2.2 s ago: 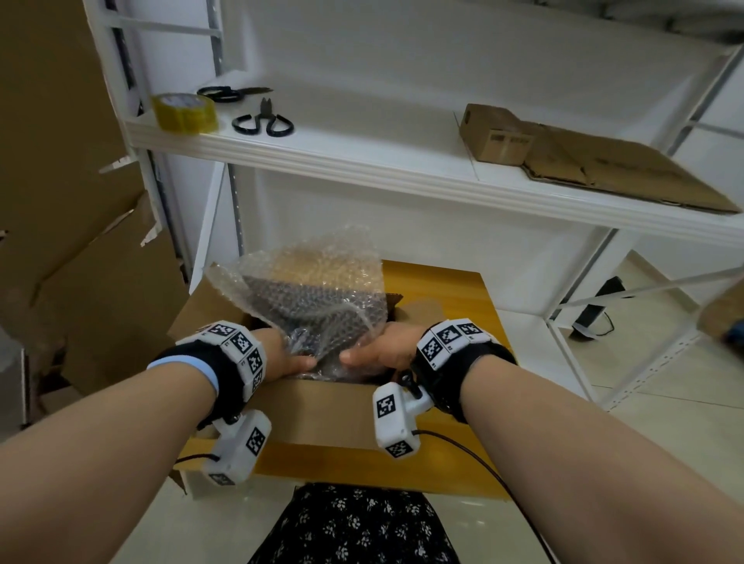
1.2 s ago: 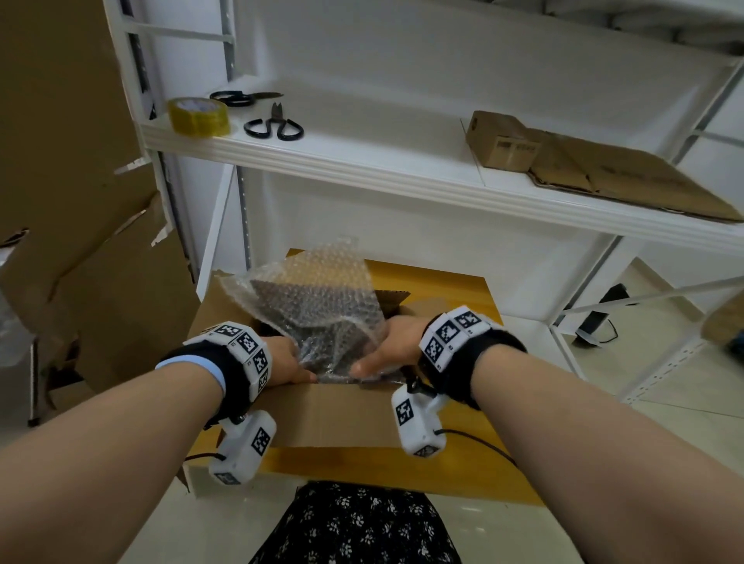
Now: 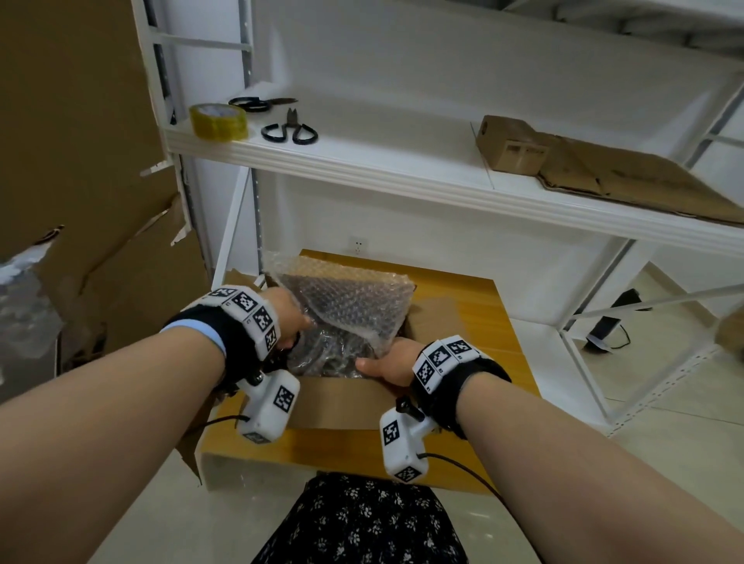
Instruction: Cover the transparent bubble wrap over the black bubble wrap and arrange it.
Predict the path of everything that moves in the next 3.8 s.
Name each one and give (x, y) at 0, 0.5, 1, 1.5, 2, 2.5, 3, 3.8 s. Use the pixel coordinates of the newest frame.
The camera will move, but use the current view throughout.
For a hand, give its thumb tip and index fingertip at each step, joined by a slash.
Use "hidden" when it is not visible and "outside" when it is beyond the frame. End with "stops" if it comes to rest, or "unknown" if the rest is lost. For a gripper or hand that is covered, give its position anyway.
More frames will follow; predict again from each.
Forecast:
transparent bubble wrap sheet: (342, 319) (343, 319) (357, 321) (356, 328) (337, 326) (346, 336) (343, 342) (350, 337)
left hand: (313, 320)/(298, 333) (311, 308)/(305, 326) (323, 332)/(303, 341) (306, 359)/(299, 340) (310, 302)/(300, 300) (283, 321)/(280, 292) (350, 373)/(339, 322) (355, 364)/(348, 311)
right hand: (354, 362)/(374, 369) (361, 371)/(370, 369) (396, 316)/(395, 319) (377, 354)/(389, 355) (376, 365)/(387, 356) (384, 329)/(387, 349) (383, 339)/(376, 341) (385, 318)/(374, 314)

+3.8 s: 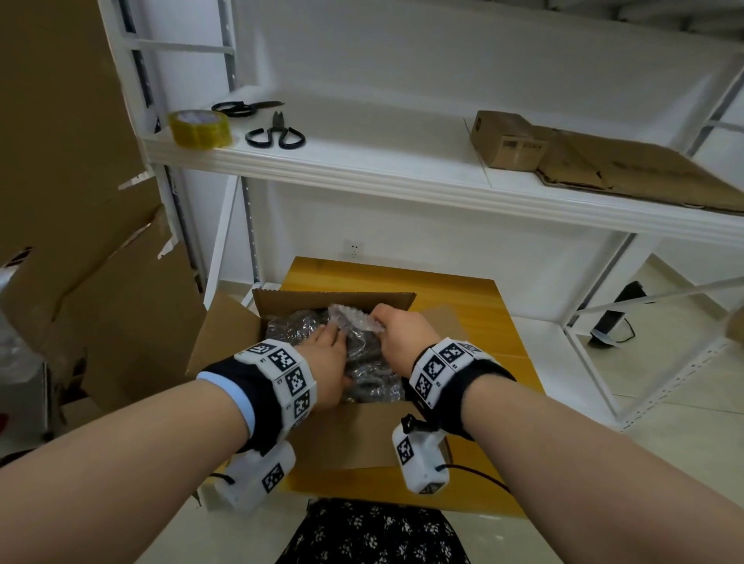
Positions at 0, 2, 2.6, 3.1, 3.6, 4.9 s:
transparent bubble wrap sheet: (346, 352) (347, 355) (341, 359) (349, 355) (350, 363) (329, 366)
left hand: (352, 381)/(343, 324) (306, 332)/(300, 319) (322, 309)/(317, 296) (347, 393)/(341, 326) (345, 396)/(338, 325) (344, 382)/(326, 330)
right hand: (383, 330)/(371, 326) (372, 318)/(389, 303) (355, 354)/(361, 324) (349, 378)/(363, 325) (343, 390)/(375, 346) (319, 371)/(344, 353)

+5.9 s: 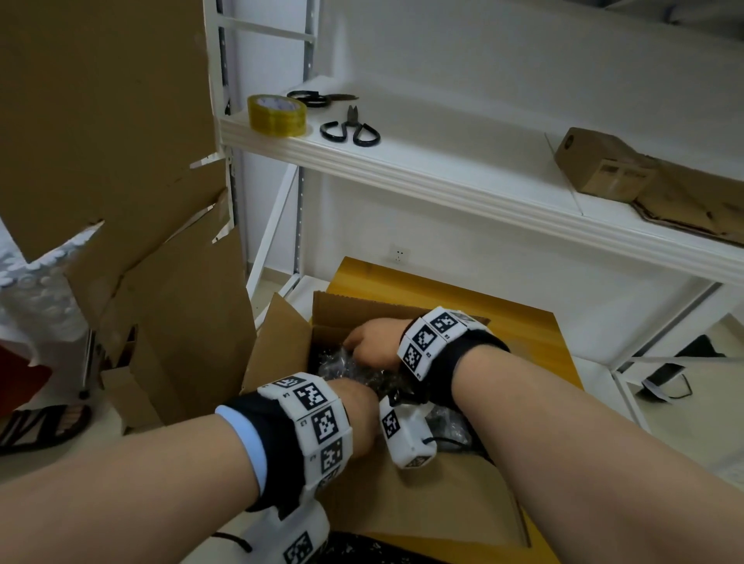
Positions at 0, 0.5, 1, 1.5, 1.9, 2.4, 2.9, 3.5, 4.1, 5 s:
transparent bubble wrap sheet: (372, 390) (384, 394) (398, 391) (402, 389) (408, 390) (404, 395) (402, 399) (399, 398) stops
left hand: (365, 418)/(356, 413) (375, 419)/(360, 404) (375, 427)/(380, 341) (388, 437)/(370, 357) (389, 436)/(376, 325) (384, 439)/(380, 348) (377, 440)/(373, 361) (371, 439)/(366, 366) (340, 428)/(362, 346) (306, 331)/(329, 300)
right hand: (359, 352)/(350, 345) (376, 353)/(365, 340) (423, 434)/(423, 369) (426, 409)/(431, 347) (430, 421)/(436, 348) (392, 412)/(418, 379) (408, 417)/(427, 375) (411, 435)/(418, 363) (431, 430)/(441, 362) (468, 376)/(457, 372)

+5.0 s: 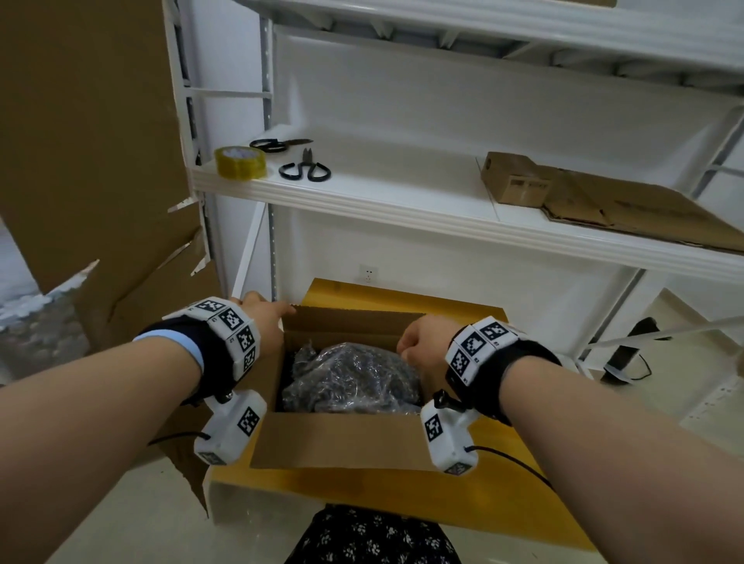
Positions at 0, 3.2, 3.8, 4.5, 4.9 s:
transparent bubble wrap sheet: (351, 379) (322, 368) (342, 361) (348, 357) (380, 381)
left hand: (274, 333)/(293, 307) (302, 341)/(302, 345) (312, 377)/(316, 352) (313, 400)/(313, 355) (279, 335)/(302, 313)
right hand: (405, 352)/(400, 353) (334, 382)/(332, 371) (314, 383)/(320, 358) (353, 348)/(340, 344) (400, 342)/(383, 338)

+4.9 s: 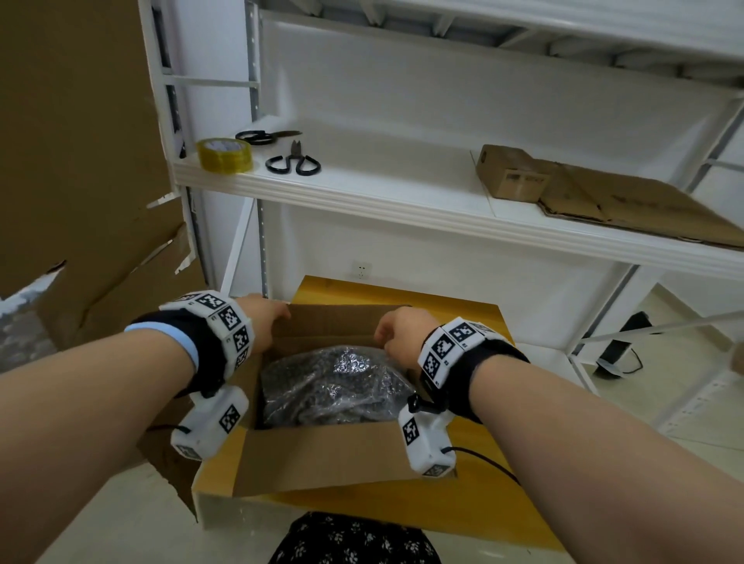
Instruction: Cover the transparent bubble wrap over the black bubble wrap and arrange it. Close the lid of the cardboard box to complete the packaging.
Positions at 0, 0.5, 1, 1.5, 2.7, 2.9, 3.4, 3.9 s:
brown cardboard box with flaps: (336, 401) (332, 398) (341, 400) (350, 400) (335, 403) (334, 404) (342, 392) (350, 393)
left hand: (264, 337)/(288, 312) (273, 324)/(290, 297) (300, 394)/(321, 335) (322, 362)/(324, 303) (350, 487)/(355, 363) (317, 509)/(359, 390) (307, 391)/(333, 367) (318, 403)/(300, 343)
right hand: (391, 342)/(374, 339) (379, 353)/(355, 336) (406, 354)/(385, 340) (447, 362)/(454, 357) (390, 443)/(389, 400) (383, 449)/(392, 395) (380, 409)/(401, 370) (376, 344)/(390, 320)

